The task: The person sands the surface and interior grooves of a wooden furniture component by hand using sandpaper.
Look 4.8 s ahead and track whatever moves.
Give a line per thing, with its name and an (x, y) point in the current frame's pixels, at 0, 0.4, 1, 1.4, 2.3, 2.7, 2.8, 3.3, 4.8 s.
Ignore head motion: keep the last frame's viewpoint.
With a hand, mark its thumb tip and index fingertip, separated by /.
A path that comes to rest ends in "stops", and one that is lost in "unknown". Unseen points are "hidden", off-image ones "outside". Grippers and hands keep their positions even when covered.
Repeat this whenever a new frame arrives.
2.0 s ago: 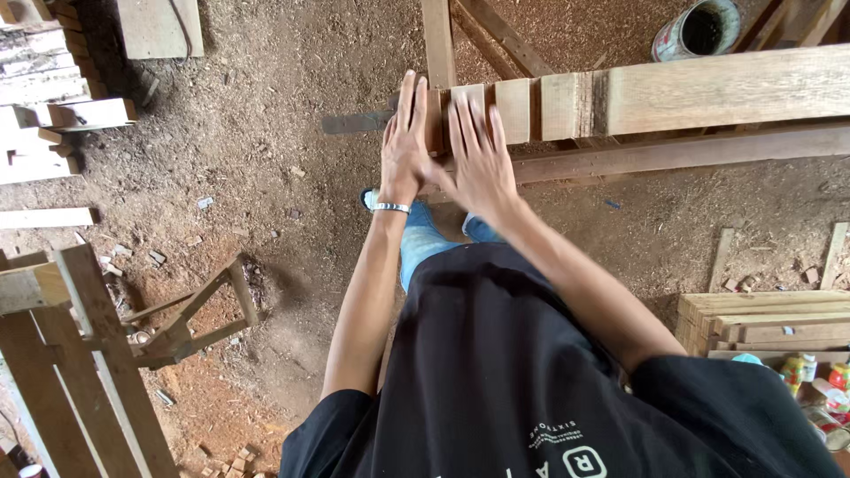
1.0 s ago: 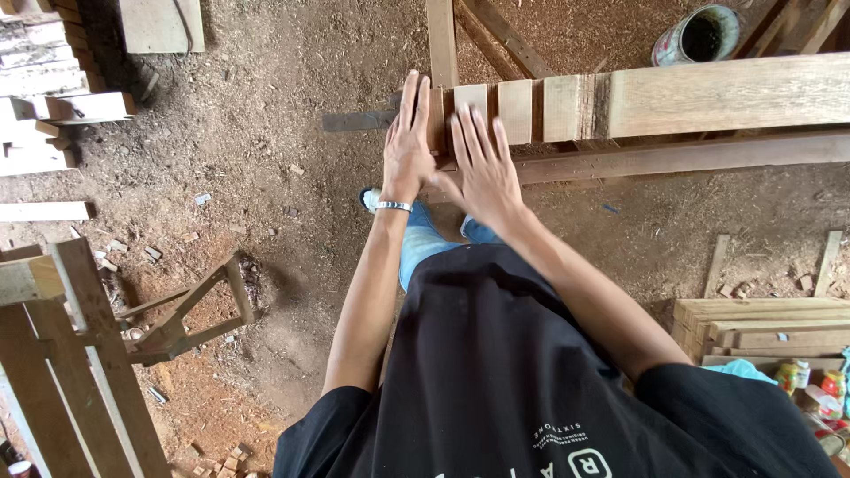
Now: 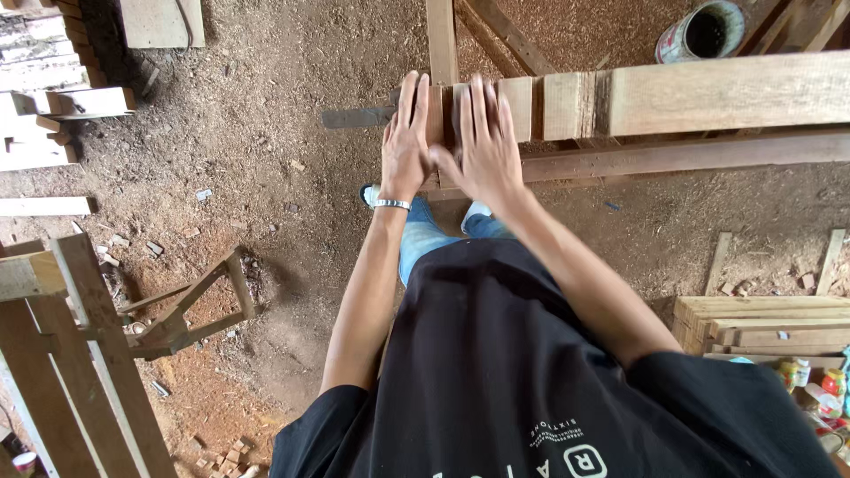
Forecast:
small dark piece of sandpaper: (467, 101) (470, 99) (473, 109) (484, 111) (479, 106) (491, 104) (495, 99) (505, 94) (503, 130)
left hand: (436, 145)/(419, 76) (441, 136)/(420, 79) (421, 128)/(428, 68) (493, 173)/(483, 108) (506, 146)/(490, 108) (528, 151)/(502, 107) (537, 147)/(507, 101) (558, 149)/(512, 93) (554, 158)/(508, 121)
right hand: (433, 148)/(472, 90) (428, 159)/(469, 98) (446, 167)/(470, 111) (501, 129)/(488, 109) (743, 6)/(710, 39) unknown

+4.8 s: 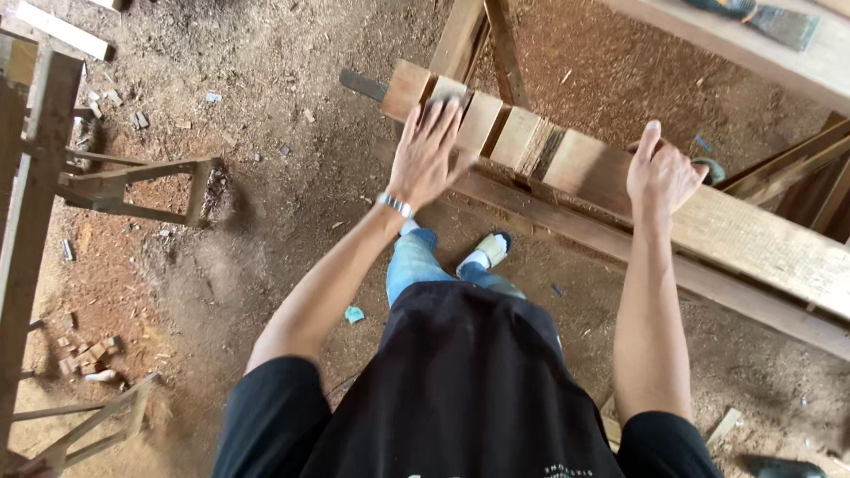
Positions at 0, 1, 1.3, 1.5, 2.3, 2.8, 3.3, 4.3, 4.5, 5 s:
small dark piece of sandpaper: (445, 108) (444, 112) (449, 80) (434, 115) (438, 94) (439, 94) (376, 114) (461, 95) (451, 112) (444, 101)
left hand: (477, 155)/(455, 105) (451, 143)/(453, 111) (452, 114)/(452, 83) (448, 150)/(442, 115) (446, 111)/(436, 80) (441, 111)/(434, 79) (381, 137)/(377, 105) (464, 130)/(465, 95) (456, 137)/(457, 102) (450, 128)/(453, 96)
right hand: (659, 123)/(642, 164) (657, 114)/(643, 161) (658, 114)/(646, 161) (658, 115)/(649, 162) (661, 118)/(645, 164) (655, 117)/(643, 164) (670, 113)/(652, 156) (695, 108)/(694, 141) (700, 112)/(698, 145) (674, 114)/(685, 160)

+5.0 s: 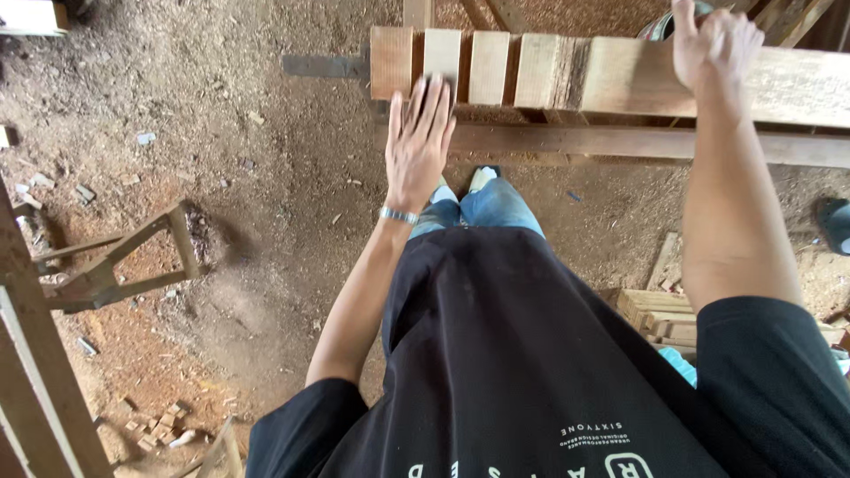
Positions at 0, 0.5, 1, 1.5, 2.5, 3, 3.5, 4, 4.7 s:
small dark piece of sandpaper: (433, 90) (432, 79) (444, 89) (449, 41) (443, 92) (434, 92) (409, 93) (389, 39) (399, 82)
left hand: (451, 118)/(444, 81) (449, 105)/(442, 67) (455, 114)/(450, 77) (456, 79)/(454, 46) (454, 129)/(453, 92) (449, 125)/(447, 91) (412, 119)/(408, 87) (415, 68)/(401, 32) (416, 105)/(410, 70)
right hand: outside/(700, 45) outside/(697, 56) (685, 3)/(695, 57) (698, 11)/(702, 55) outside/(696, 48) outside/(710, 49) stops

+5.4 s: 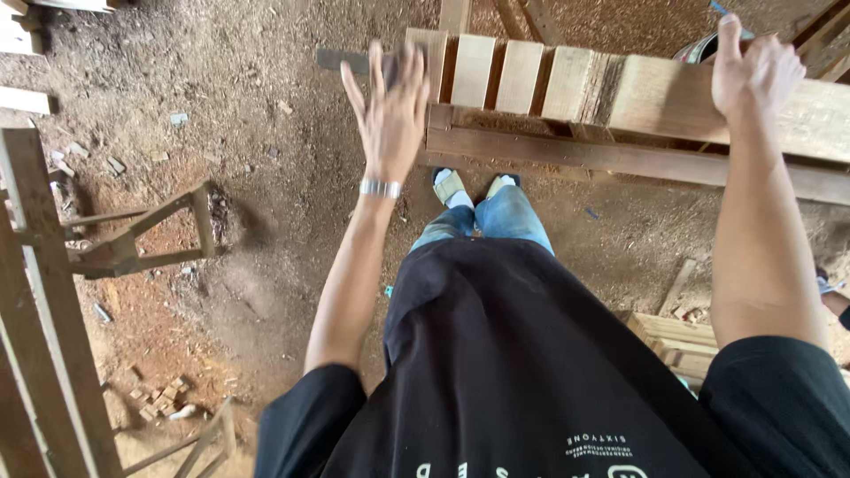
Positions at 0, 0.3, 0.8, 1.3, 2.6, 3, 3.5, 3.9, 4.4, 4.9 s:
small dark piece of sandpaper: (402, 66) (425, 83) (407, 78) (403, 92) (416, 7) (415, 13) (412, 31) (414, 83) (408, 74) (413, 73)
left hand: (430, 82)/(423, 48) (440, 107)/(439, 76) (415, 102)/(400, 68) (413, 117)/(398, 83) (431, 44)/(415, 3) (423, 42)/(409, 6) (424, 59)/(410, 21) (428, 102)/(413, 69) (421, 96)/(408, 62) (422, 95)/(411, 64)
right hand: (741, 31)/(746, 72) (744, 28)/(748, 76) (743, 35)/(748, 82) (739, 37)/(748, 81) (760, 18)/(758, 73) (747, 19)/(745, 70) (742, 20)/(747, 72) (741, 28)/(748, 75) (747, 31)/(746, 75) (749, 19)/(759, 64)

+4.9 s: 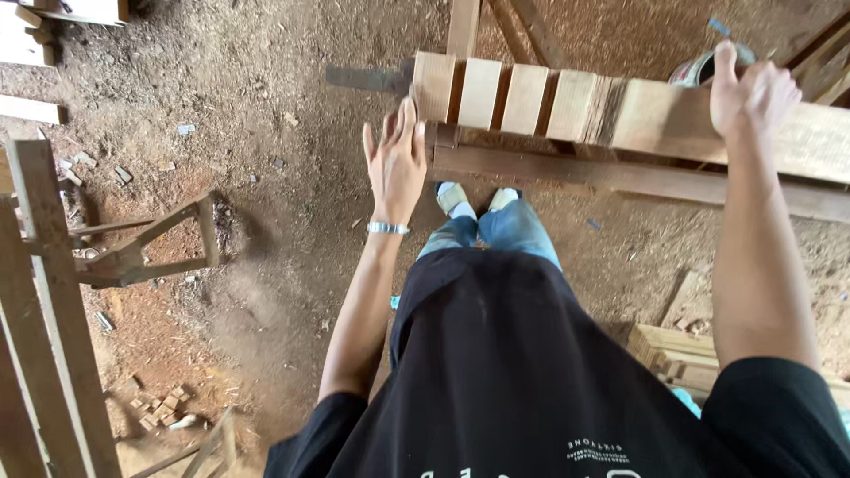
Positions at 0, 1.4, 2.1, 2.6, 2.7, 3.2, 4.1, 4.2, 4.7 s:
small dark piece of sandpaper: (410, 104) (408, 44) (409, 99) (409, 89) (406, 90) (412, 88) (430, 54) (435, 96) (436, 90)
left hand: (419, 123)/(408, 94) (416, 76)/(403, 41) (423, 119)/(409, 88) (426, 107)/(409, 72) (424, 111)/(408, 76) (424, 111)/(411, 76) (452, 84)/(439, 51) (456, 126)/(447, 93) (456, 123)/(451, 86)
right hand: (727, 48)/(738, 89) (729, 29)/(739, 86) (731, 32)/(742, 82) (735, 27)/(741, 80) (733, 32)/(739, 80) (728, 28)/(736, 85) (723, 30)/(728, 80) stops

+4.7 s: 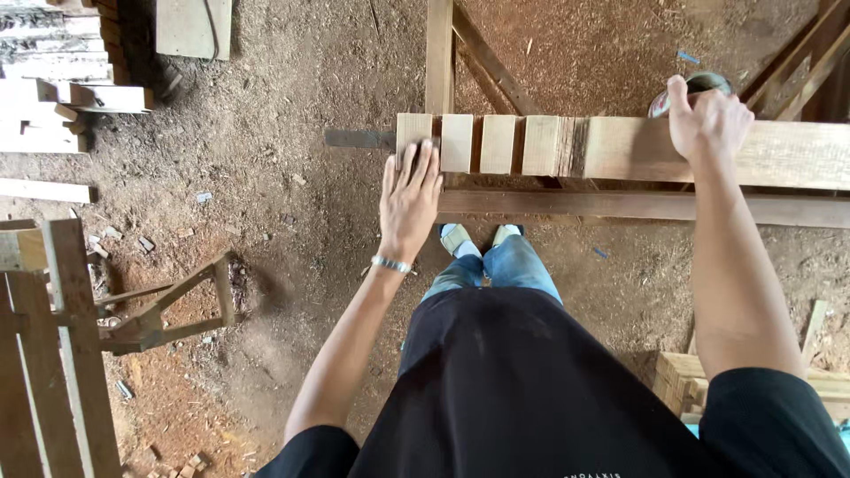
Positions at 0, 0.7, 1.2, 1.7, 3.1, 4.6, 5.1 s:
small dark piece of sandpaper: (421, 149) (424, 144) (424, 158) (411, 171) (424, 110) stops
left hand: (441, 175)/(434, 145) (441, 169)/(436, 139) (440, 180)/(434, 152) (431, 188)/(419, 159) (444, 136)/(434, 105) (439, 143)/(428, 114) (448, 139)/(438, 109)
right hand: (676, 79)/(693, 129) (672, 86)/(690, 129) (677, 80)/(694, 127) (686, 81)/(704, 126) (688, 82)/(706, 121) (688, 81)/(714, 125) (499, 143)/(527, 97)

